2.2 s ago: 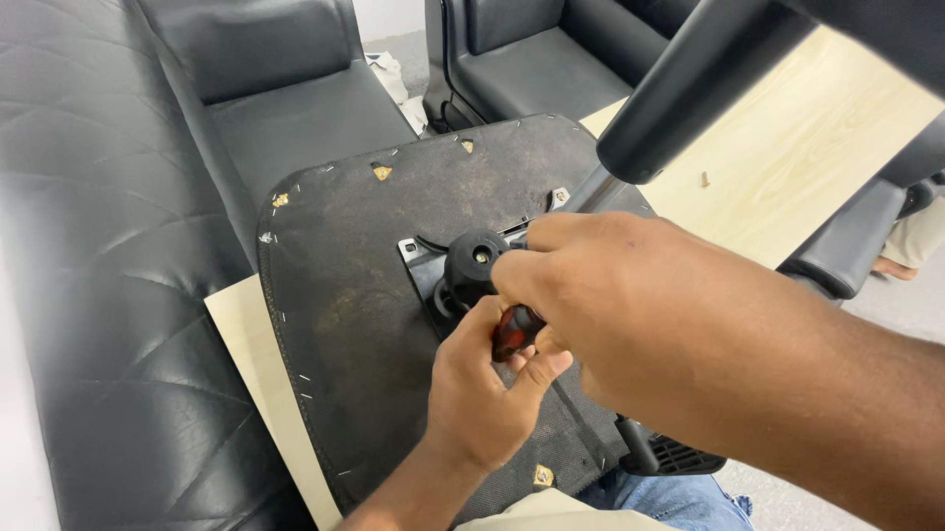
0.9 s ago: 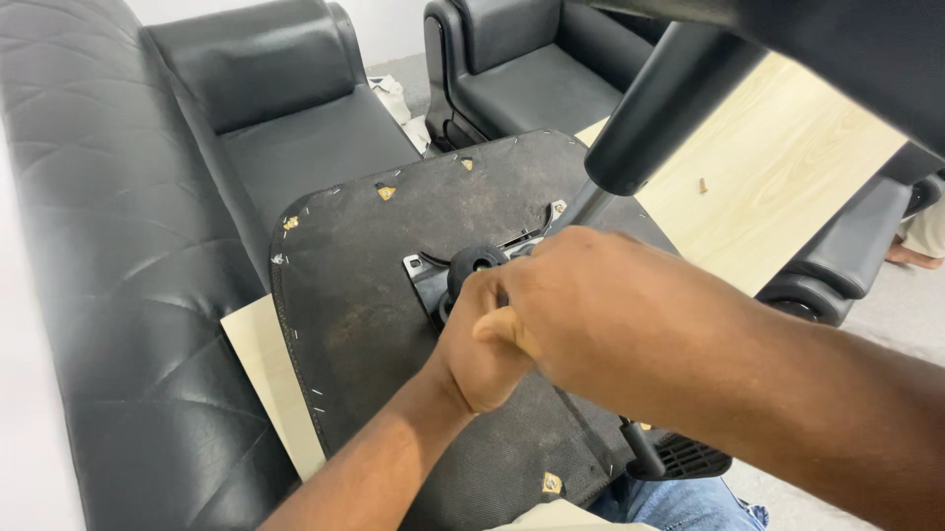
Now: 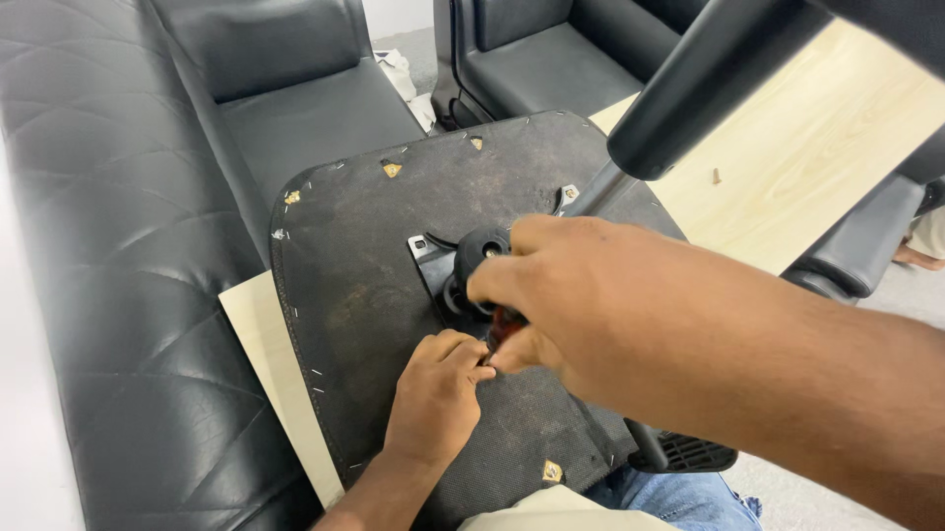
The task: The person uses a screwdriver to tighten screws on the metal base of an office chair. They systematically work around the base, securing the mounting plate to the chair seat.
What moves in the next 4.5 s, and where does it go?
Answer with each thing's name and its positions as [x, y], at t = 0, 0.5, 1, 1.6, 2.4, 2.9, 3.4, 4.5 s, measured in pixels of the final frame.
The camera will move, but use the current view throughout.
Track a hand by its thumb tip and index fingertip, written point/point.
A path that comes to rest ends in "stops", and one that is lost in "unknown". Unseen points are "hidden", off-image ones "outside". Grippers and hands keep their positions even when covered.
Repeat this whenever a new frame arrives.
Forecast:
red and black screwdriver: [505, 326] [493, 352] [520, 346] [529, 302] [504, 329] [504, 316] [518, 310] [505, 342]
left hand: [483, 365]/[482, 367] [492, 368]/[482, 363] [494, 368]/[489, 356] [487, 364]/[483, 357] [498, 366]/[483, 362] [499, 363]/[486, 350] [496, 368]/[488, 360] [504, 366]/[488, 362]
right hand: [479, 377]/[485, 315] [512, 351]/[467, 325] [517, 332]/[544, 325] [453, 330]/[482, 263] [520, 331]/[555, 311] [485, 354]/[487, 288] [497, 293]/[470, 255] [511, 327]/[516, 302]

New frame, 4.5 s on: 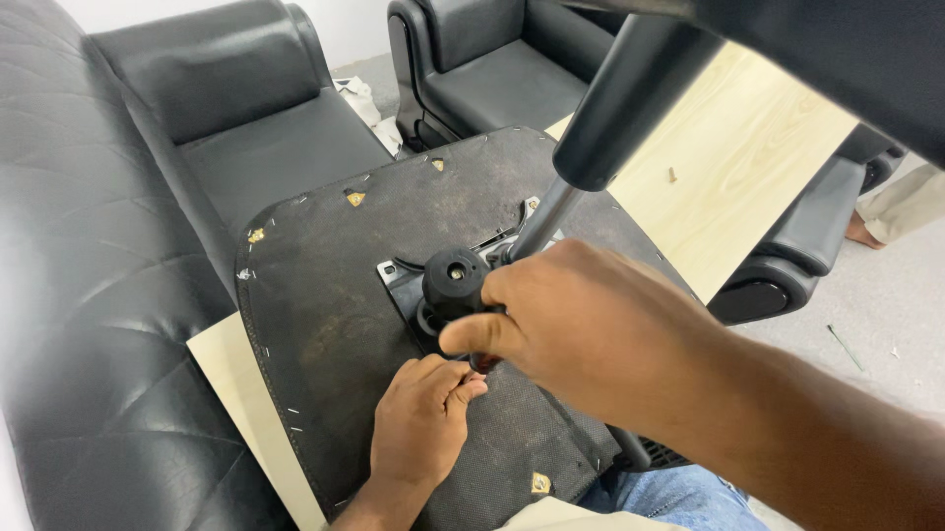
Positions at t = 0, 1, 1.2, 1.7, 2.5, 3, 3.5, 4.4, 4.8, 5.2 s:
red and black screwdriver: [483, 358] [485, 373] [493, 339] [493, 345] [495, 328] [494, 336] [506, 360] [516, 346] [522, 350] [526, 340]
left hand: [486, 380]/[470, 377] [480, 380]/[474, 377] [484, 378]/[476, 377] [484, 374]/[472, 371] [485, 376]/[478, 373] [486, 373]/[476, 376] [492, 377]/[483, 371] stops
right hand: [482, 345]/[488, 319] [490, 362]/[541, 372] [505, 353]/[474, 322] [511, 365]/[477, 335] [478, 346]/[454, 291] [515, 347]/[475, 296] [501, 358]/[506, 344] [536, 342]/[561, 336] [539, 347]/[554, 326] [522, 325]/[534, 313]

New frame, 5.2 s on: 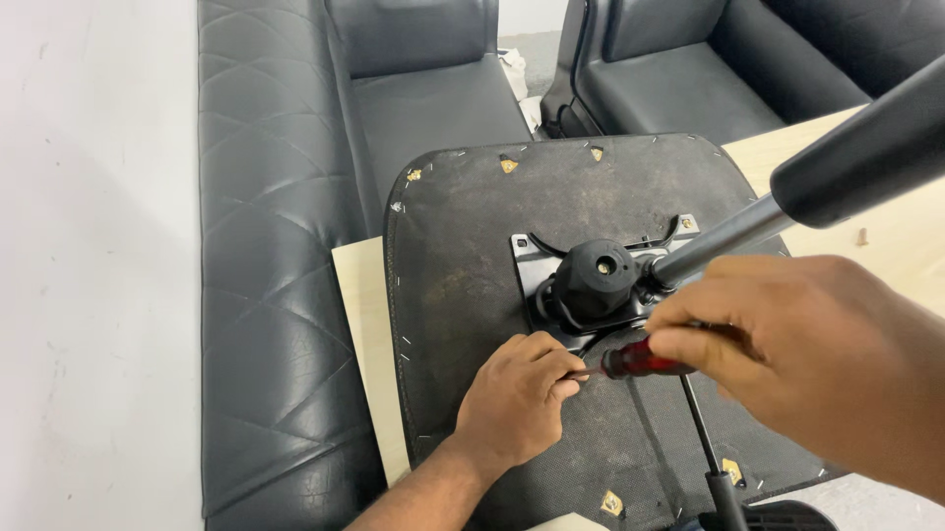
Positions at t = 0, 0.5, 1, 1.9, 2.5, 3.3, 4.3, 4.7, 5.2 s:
red and black screwdriver: [639, 358] [631, 351] [643, 348] [623, 355] [604, 347] [631, 347] [595, 376] [595, 359] [609, 375]
right hand: [653, 344]/[660, 334] [669, 349]/[700, 347] [672, 388]/[652, 312] [627, 350]/[594, 299] [634, 326]/[654, 338] [694, 354]/[682, 344] [637, 415]/[646, 388] [661, 395]/[609, 375] [705, 425]/[625, 361]

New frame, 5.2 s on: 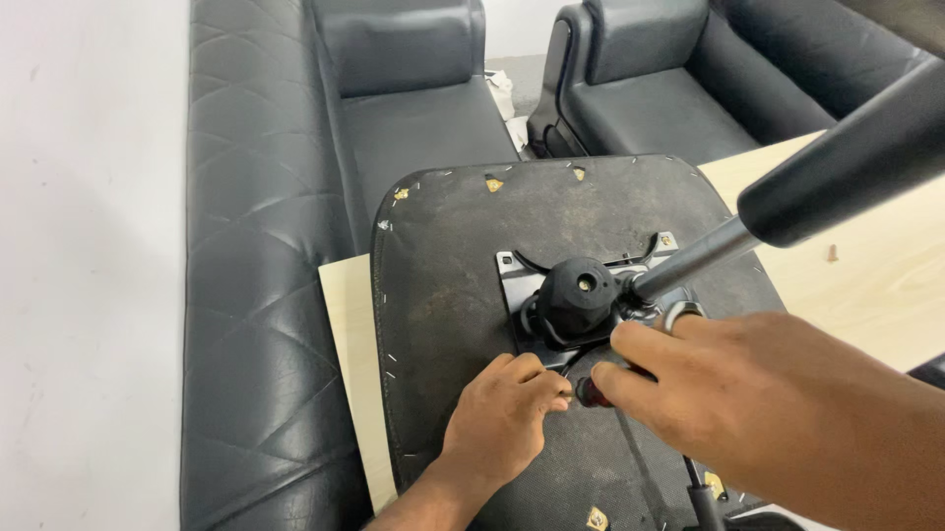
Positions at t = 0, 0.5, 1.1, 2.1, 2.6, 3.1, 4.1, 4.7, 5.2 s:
red and black screwdriver: [595, 391] [608, 391] [566, 387] [613, 365] [603, 378] [619, 357] hidden hidden [653, 365]
left hand: [568, 396]/[562, 394] [566, 405]/[556, 392] [572, 399]/[557, 391] [568, 396]/[560, 388] [568, 395]/[561, 386] [620, 395]/[601, 338] [688, 457]/[679, 422] [687, 411]/[674, 400] [715, 403]/[660, 339]
right hand: [687, 441]/[611, 378] [629, 418]/[641, 396] [589, 388]/[597, 391] [655, 355]/[700, 360] [640, 369]/[684, 381] [635, 327]/[672, 349] [590, 422]/[558, 347] [538, 358]/[557, 365] [556, 292]/[597, 343]

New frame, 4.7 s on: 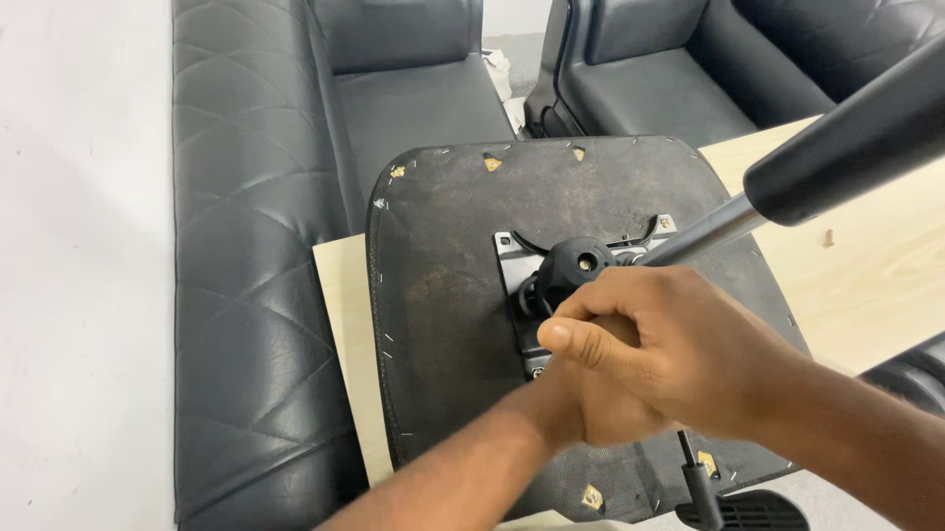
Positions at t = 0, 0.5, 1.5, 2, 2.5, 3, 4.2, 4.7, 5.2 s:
red and black screwdriver: hidden [653, 341] [657, 376] [658, 392] [622, 347] [566, 354] [602, 352] [620, 365] [602, 355]
left hand: [686, 389]/[673, 378] [715, 379]/[662, 315] [684, 380]/[674, 363] [662, 423]/[665, 404] [574, 384]/[568, 362] [543, 367]/[551, 371] [562, 371]/[555, 365] [555, 368]/[555, 368] [549, 369]/[559, 367]
right hand: [538, 332]/[556, 342] [556, 268]/[596, 320] [555, 305]/[573, 323] [602, 416]/[578, 348] [673, 386]/[617, 342] [575, 384]/[611, 366] [677, 362]/[602, 341] [661, 407]/[612, 359] [621, 375]/[610, 362]

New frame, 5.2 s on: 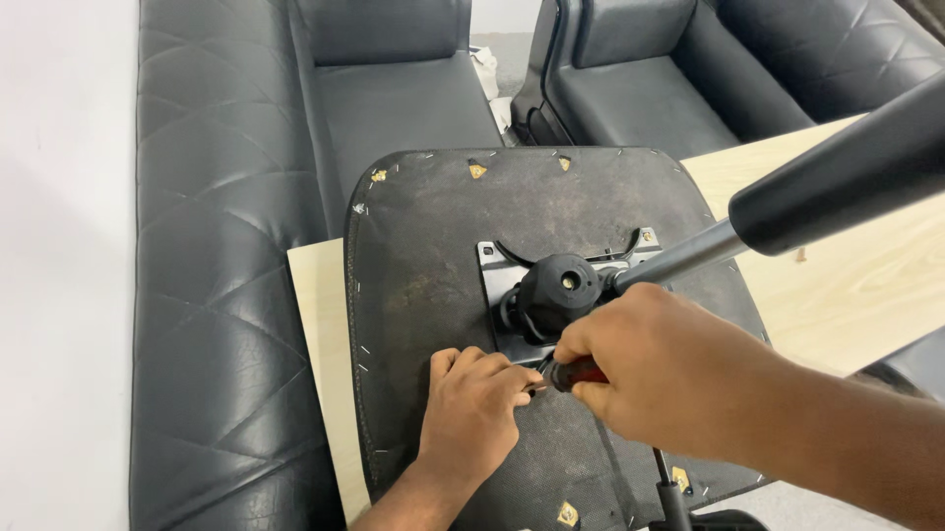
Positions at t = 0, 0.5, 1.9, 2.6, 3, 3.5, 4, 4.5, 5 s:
red and black screwdriver: [577, 373] [576, 387] [598, 371] [569, 376] [551, 392] [566, 363] [581, 360] [580, 363] [592, 370]
left hand: [524, 386]/[535, 384] [522, 381]/[528, 383] [520, 371]/[524, 378] [518, 371]/[520, 373] [519, 372]/[515, 387] [526, 372]/[521, 373] [523, 370]/[523, 372] [523, 371]/[525, 372] [527, 370]/[529, 376]
right hand: [594, 396]/[584, 381] [651, 419]/[582, 384] [681, 403]/[592, 381] [590, 406]/[580, 382] [566, 420]/[567, 401] [571, 379]/[569, 369] [572, 376]/[584, 363] [580, 388]/[569, 361] [627, 411]/[582, 365]

